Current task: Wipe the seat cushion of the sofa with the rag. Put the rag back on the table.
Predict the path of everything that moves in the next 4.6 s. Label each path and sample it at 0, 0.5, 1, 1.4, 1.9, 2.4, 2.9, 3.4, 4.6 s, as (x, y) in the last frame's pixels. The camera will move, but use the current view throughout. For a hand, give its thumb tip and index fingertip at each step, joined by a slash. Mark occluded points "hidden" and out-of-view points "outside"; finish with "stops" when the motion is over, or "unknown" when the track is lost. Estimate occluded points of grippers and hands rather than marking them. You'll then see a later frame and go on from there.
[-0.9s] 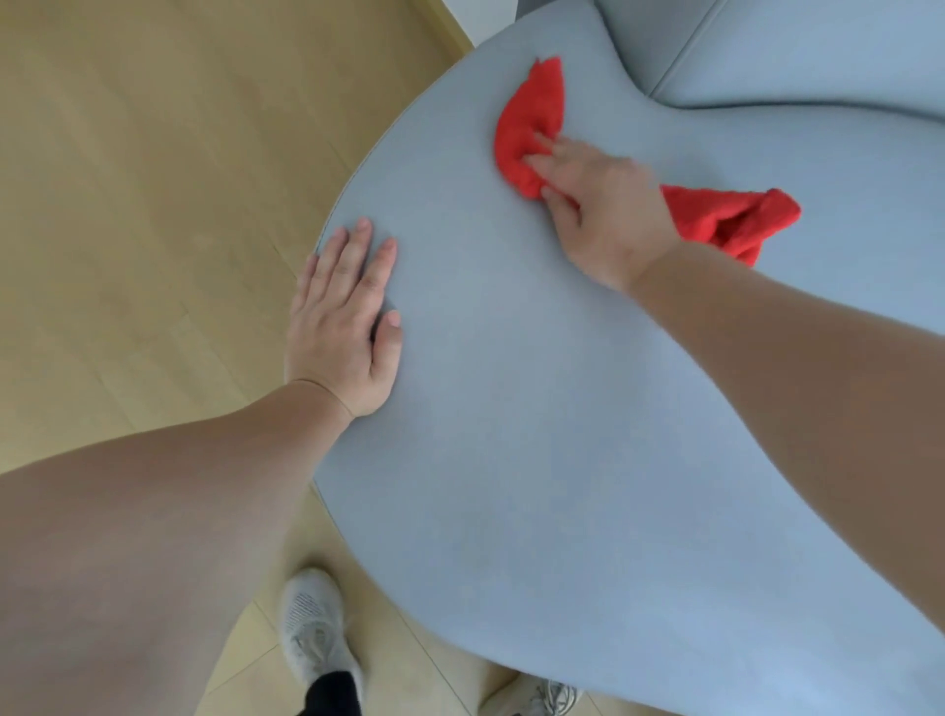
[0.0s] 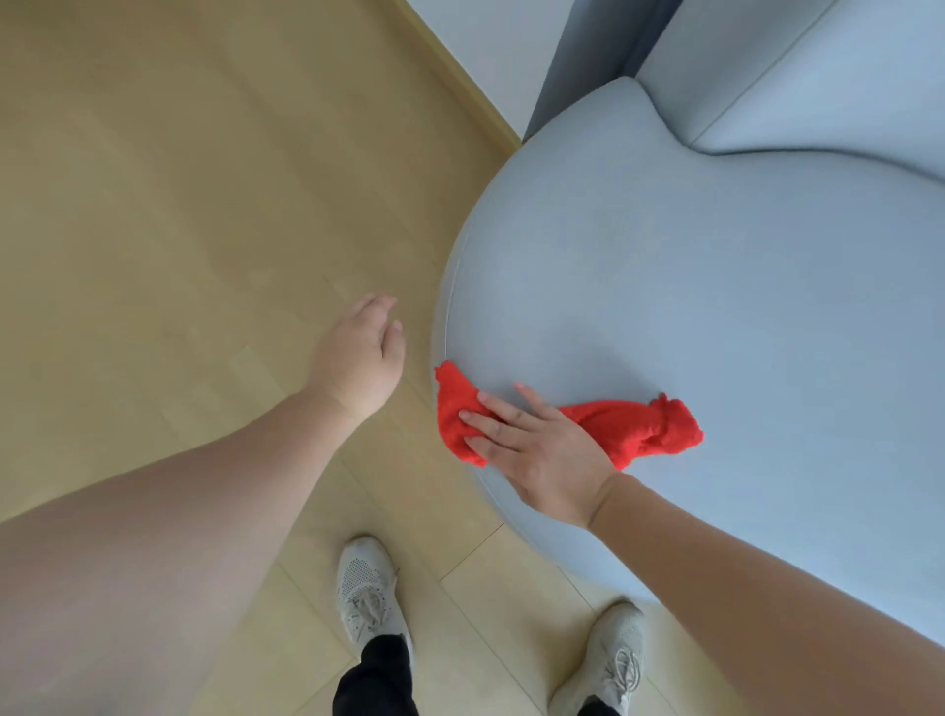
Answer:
red rag: (569, 424) (533, 331) (598, 168) (615, 156) (567, 380) hidden hidden hidden hidden
left hand: (391, 317)/(389, 288) (354, 297)/(354, 276) (400, 220)/(395, 202) (389, 225)/(389, 208) (387, 266)/(392, 241) unknown
right hand: (505, 455)/(474, 433) (481, 337)/(456, 314) (592, 137)/(573, 136) (593, 122)/(579, 117) (493, 428)/(470, 407) unknown

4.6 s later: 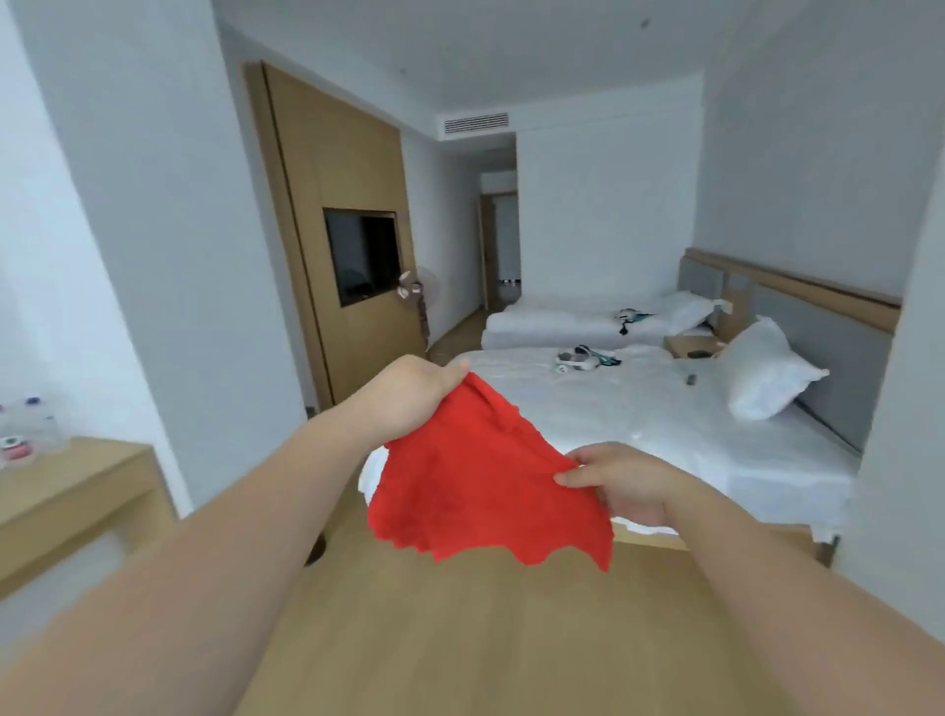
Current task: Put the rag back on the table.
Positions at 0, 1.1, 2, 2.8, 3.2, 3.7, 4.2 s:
red rag: (480, 480) (86, 548) outside outside outside outside outside
left hand: (466, 353)/(447, 407) outside outside outside outside outside outside
right hand: (553, 479)/(546, 474) (124, 475)/(77, 493) outside outside outside outside outside

